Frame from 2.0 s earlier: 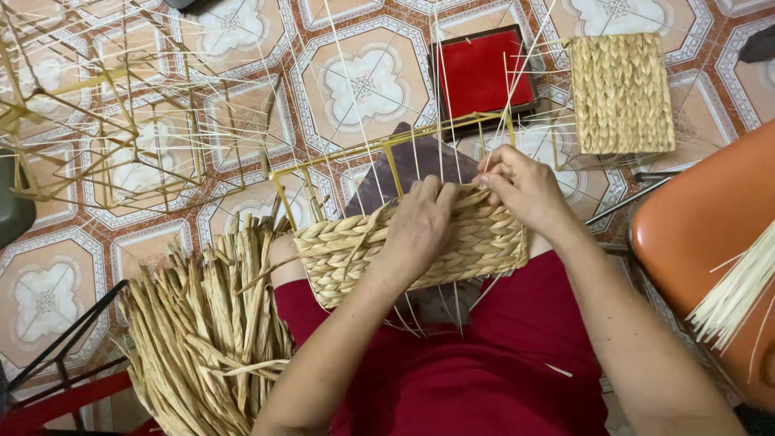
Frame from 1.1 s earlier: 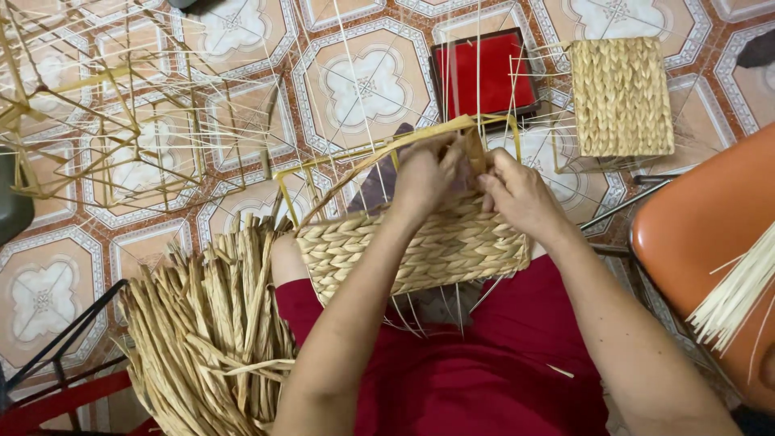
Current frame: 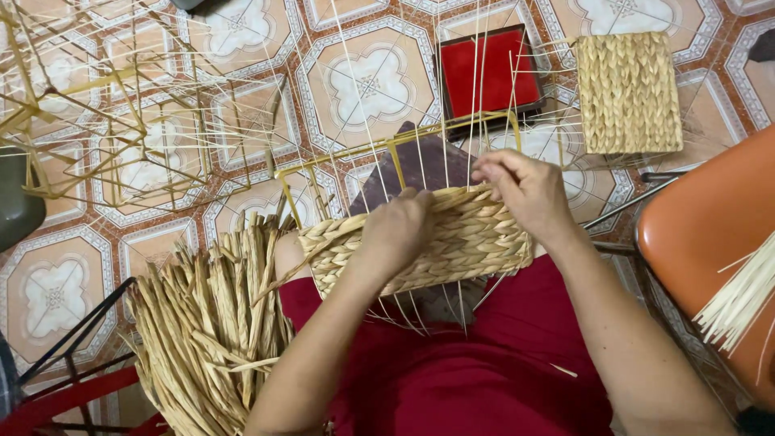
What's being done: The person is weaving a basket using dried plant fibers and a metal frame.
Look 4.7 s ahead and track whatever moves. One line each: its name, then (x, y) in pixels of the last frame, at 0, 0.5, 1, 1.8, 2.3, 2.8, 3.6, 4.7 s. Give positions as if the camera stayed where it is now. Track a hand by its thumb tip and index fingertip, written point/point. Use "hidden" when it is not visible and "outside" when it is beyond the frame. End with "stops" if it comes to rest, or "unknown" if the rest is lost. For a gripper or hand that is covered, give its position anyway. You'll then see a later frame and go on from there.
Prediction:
dried fiber strand with brown tip: (333, 240) (303, 304) (351, 266) (426, 206) (375, 173) (461, 192) (301, 235) (406, 275)
short dried fiber strand: hidden (457, 101) (456, 137) hidden hidden (360, 202) hidden (410, 149)
left hand: (427, 209)/(420, 210) (434, 182)/(442, 175) (446, 206)/(441, 178) (415, 217)/(406, 206) (435, 179)/(428, 184) (442, 204)/(435, 179) (407, 224)/(408, 205) (405, 180)/(398, 173)
right hand: (487, 167)/(480, 166) (461, 188)/(459, 181) (460, 193)/(455, 193) (445, 215)/(440, 196) (453, 183)/(453, 187) (454, 191)/(438, 189) (464, 167)/(458, 165) (428, 190)/(427, 196)

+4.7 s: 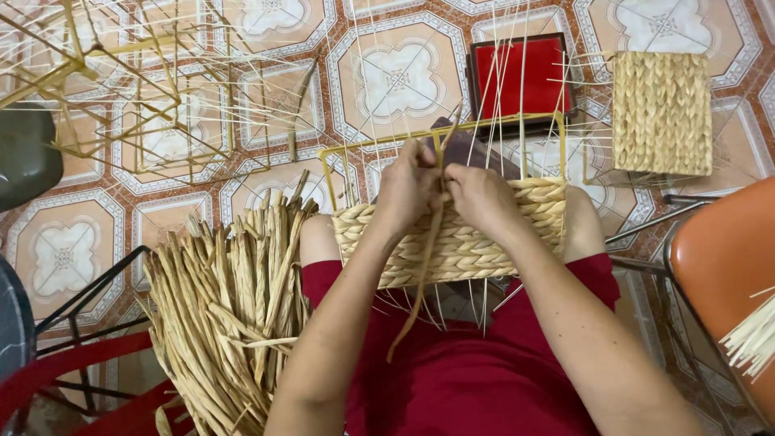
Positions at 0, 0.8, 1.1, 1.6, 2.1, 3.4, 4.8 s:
partly woven basket on yellow metal frame: (448, 212) (450, 217) (448, 218) (440, 236) (445, 221) (461, 200) (463, 207)
short dried fiber strand: (447, 139) (405, 210) (394, 194) hidden hidden hidden hidden
left hand: (435, 171)/(429, 163) (413, 212)/(410, 209) (418, 214)/(413, 211) (416, 222)/(416, 217) (404, 222)/(404, 216) (241, 250)/(242, 246) (15, 316)/(51, 302)
right hand: (455, 184)/(452, 190) (475, 183)/(471, 184) (480, 190)/(485, 192) (512, 180)/(511, 171) (557, 188)/(551, 168) (465, 207)/(457, 193) (488, 203)/(483, 185)

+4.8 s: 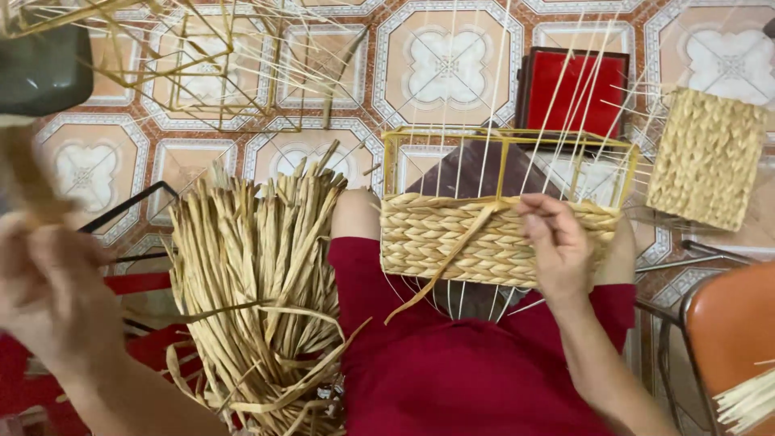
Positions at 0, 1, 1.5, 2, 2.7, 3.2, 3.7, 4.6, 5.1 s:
dried fiber strand with brown tip: (442, 266) (457, 275) (464, 278) (449, 268) (436, 218) (448, 119) (385, 170) (382, 181) (381, 188)
pale dried fiber strand: (30, 176) (367, 234) (363, 235) (363, 234) (327, 242) (347, 245) (460, 222) (362, 213) (411, 162)
left hand: (47, 249)/(82, 238) (489, 208)/(488, 193) (492, 199)/(483, 191) (486, 193)/(485, 192) (454, 197)/(453, 192) (473, 178)/(473, 175) (462, 193)/(455, 181) (450, 195)/(452, 191) unknown
right hand: (530, 218)/(528, 198) (500, 243)/(503, 228) (509, 198)/(510, 188) (510, 199)/(508, 187) (494, 201)/(492, 182) (499, 186)/(495, 180) (488, 192)/(479, 186) (473, 199)/(464, 187) (477, 190)/(480, 195)

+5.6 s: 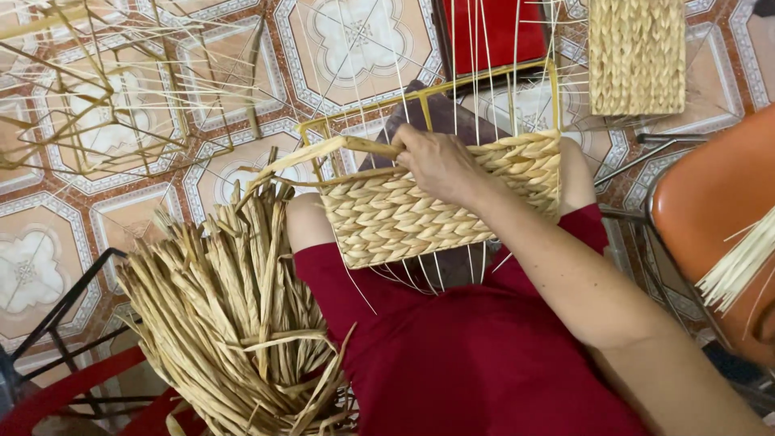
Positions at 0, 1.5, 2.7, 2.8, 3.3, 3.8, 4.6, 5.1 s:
dried fiber strand with brown tip: (317, 183) (366, 204) hidden hidden (389, 99) (365, 168) hidden hidden
pale dried fiber strand: (321, 148) (251, 119) (369, 165) (353, 174) (272, 221) (372, 187) (350, 179) (284, 180)
left hand: outside/(201, 418) (340, 132)/(370, 143) (355, 178)/(350, 166) (360, 167)/(351, 159) (374, 141)/(368, 147) (363, 174)/(355, 163) (340, 184)/(339, 173) (346, 180)/(347, 180)
right hand: (400, 155)/(405, 150) (406, 151)/(402, 154) (385, 173)/(379, 163) (384, 166)/(382, 160) (397, 150)/(391, 151) (389, 167)/(377, 160) (368, 182)/(362, 165) (372, 167)/(375, 171)

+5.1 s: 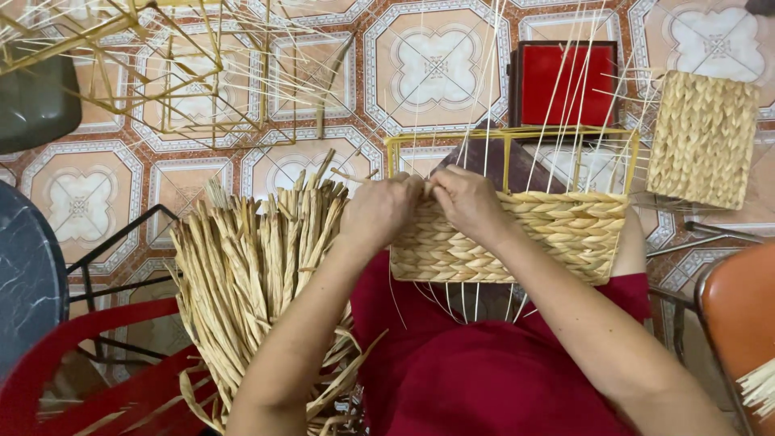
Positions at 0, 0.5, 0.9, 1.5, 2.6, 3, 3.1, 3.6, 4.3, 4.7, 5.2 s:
dried fiber strand with brown tip: hidden hidden hidden hidden (398, 217) (400, 187) (401, 180) (404, 141) (394, 196) (368, 190) (368, 190)
pale dried fiber strand: (351, 177) (372, 154) (385, 209) (472, 226) (344, 198) (306, 216) (303, 215) (304, 230) (395, 209) (336, 233) (336, 233)
left hand: (409, 191)/(409, 191) (418, 172)/(425, 170) (405, 145)/(421, 169) (421, 185)/(442, 195) (337, 190)/(359, 203) (404, 212)/(406, 184) (396, 198)/(400, 181) (412, 175)/(413, 171) (382, 198)/(379, 206) (261, 225)/(252, 216) (214, 261)/(206, 265)
right hand: (433, 185)/(435, 189) (438, 174)/(441, 174) (438, 168)/(433, 172) (427, 172)/(422, 177) (425, 175)/(424, 173) (436, 165)/(432, 160) (425, 184)/(419, 173) (427, 181)/(424, 176) (419, 180)/(417, 174) (443, 180)/(439, 157) (455, 191)/(444, 186)

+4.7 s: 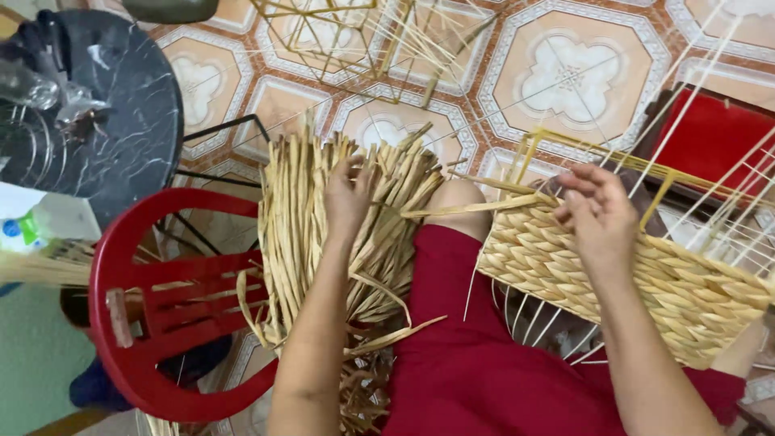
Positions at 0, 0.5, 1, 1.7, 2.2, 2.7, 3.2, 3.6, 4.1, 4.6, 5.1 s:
partly woven basket on yellow metal frame: (630, 254) (626, 248) (630, 248) (640, 254) (642, 252) (648, 258) (645, 262) (646, 263) (647, 257) (643, 258) (638, 258)
pale dried fiber strand: (448, 211) (448, 211) (448, 211) (448, 211) (448, 211) (432, 213) (417, 216) (402, 215) (404, 197) (480, 98) (489, 96)
long dried fiber strand: hidden hidden (315, 248) (443, 228) (424, 171) (396, 201) (393, 184) (393, 181) (389, 177) (382, 188) (478, 221)
left hand: (365, 172)/(360, 160) (302, 187)/(294, 188) (306, 188)/(296, 188) (432, 230)/(443, 215) (485, 192)/(498, 150) (540, 190)/(542, 179) (538, 206)/(535, 192) (535, 210)/(535, 195) (513, 201)/(504, 184) (521, 193)/(511, 184) (519, 177)/(521, 184)
right hand: (570, 196)/(576, 171) (578, 212)/(569, 202) (577, 212)/(568, 203) (540, 205)/(541, 178) (592, 193)/(587, 186) (553, 194)/(555, 176) (551, 225)/(557, 222) (550, 194)/(557, 193) (562, 182)/(556, 178) (536, 185)/(539, 179) (542, 182)/(542, 180)

